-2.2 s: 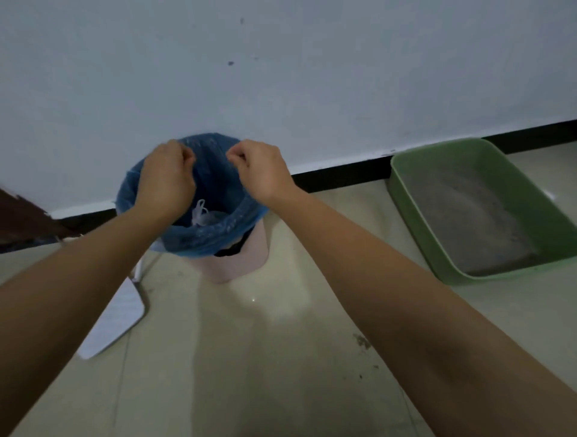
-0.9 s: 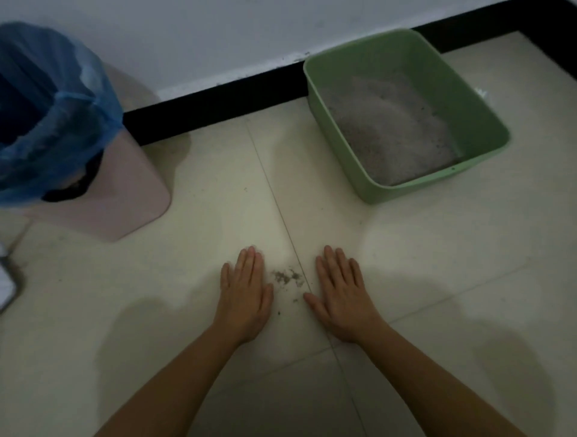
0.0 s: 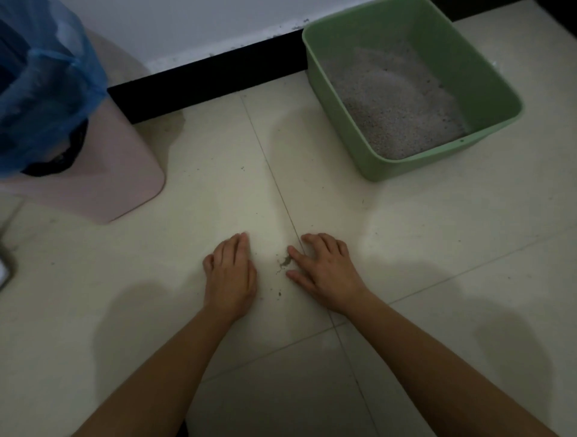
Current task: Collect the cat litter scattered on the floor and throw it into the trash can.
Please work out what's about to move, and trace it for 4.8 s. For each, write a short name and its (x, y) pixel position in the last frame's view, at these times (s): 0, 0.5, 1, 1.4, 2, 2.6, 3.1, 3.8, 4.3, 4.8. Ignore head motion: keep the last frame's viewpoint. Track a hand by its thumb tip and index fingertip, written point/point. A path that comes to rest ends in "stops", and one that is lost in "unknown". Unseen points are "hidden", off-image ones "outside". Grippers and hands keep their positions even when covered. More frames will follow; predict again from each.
gray cat litter granules: (286, 262) (282, 262) (293, 258) (300, 259) (292, 258) (292, 258) (292, 258) (288, 258) (281, 263) (279, 261)
left hand: (249, 262)/(243, 238) (241, 269)/(238, 253) (288, 263)/(280, 253) (296, 256)/(293, 257) (122, 94)/(134, 100) outside outside (258, 249)/(257, 248) (251, 275)/(251, 256) (247, 274)/(247, 254)
right hand: (291, 270)/(294, 249) (289, 264)/(289, 261) (338, 241)/(337, 243) (334, 246)/(335, 247) (256, 124)/(258, 131) outside/(29, 80) (217, 117)/(212, 93) (290, 280)/(282, 253) (284, 286)/(287, 249) (282, 261)/(281, 256)

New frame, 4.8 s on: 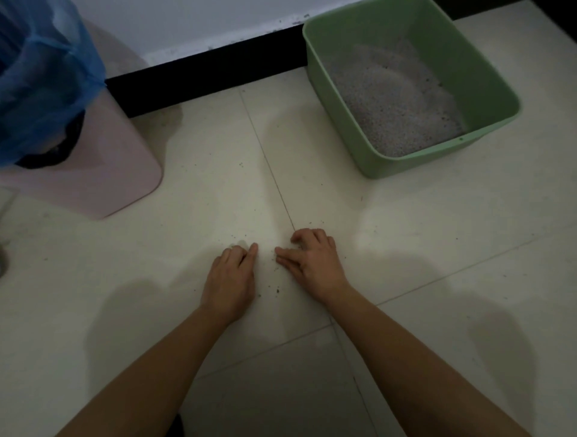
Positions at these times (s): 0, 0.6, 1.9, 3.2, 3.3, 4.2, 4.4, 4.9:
gray cat litter granules: (278, 258) (290, 250) stops
left hand: (246, 270)/(246, 251) (278, 259)/(273, 252) (47, 36)/(60, 49) (269, 249)/(265, 232) (276, 265)/(262, 242) (251, 259)/(246, 243) (251, 260)/(246, 244) (263, 255)/(259, 245)
right hand: (281, 257)/(280, 253) (320, 240)/(322, 241) (215, 91)/(217, 104) (317, 252)/(315, 235) (313, 261)/(316, 238) (291, 258)/(291, 243) (287, 251)/(287, 242) (295, 248)/(299, 249)

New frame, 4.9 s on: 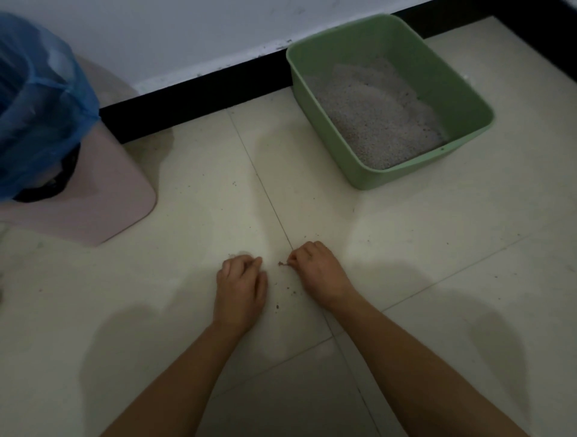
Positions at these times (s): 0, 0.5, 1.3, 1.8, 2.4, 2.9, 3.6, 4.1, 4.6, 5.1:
left hand: (261, 272)/(257, 261) (293, 265)/(288, 264) (235, 204)/(231, 209) outside (26, 42)/(33, 37) (247, 263)/(244, 244) (241, 274)/(241, 257) (273, 304)/(259, 266) (286, 269)/(280, 258) (273, 252)/(267, 254)
right hand: (292, 262)/(296, 263) (346, 261)/(348, 264) (308, 207)/(309, 212) outside/(7, 56) (241, 156)/(239, 137) (302, 281)/(310, 249) (282, 264)/(282, 254) (289, 265)/(296, 265) (316, 262)/(321, 266) (311, 245)/(318, 248)

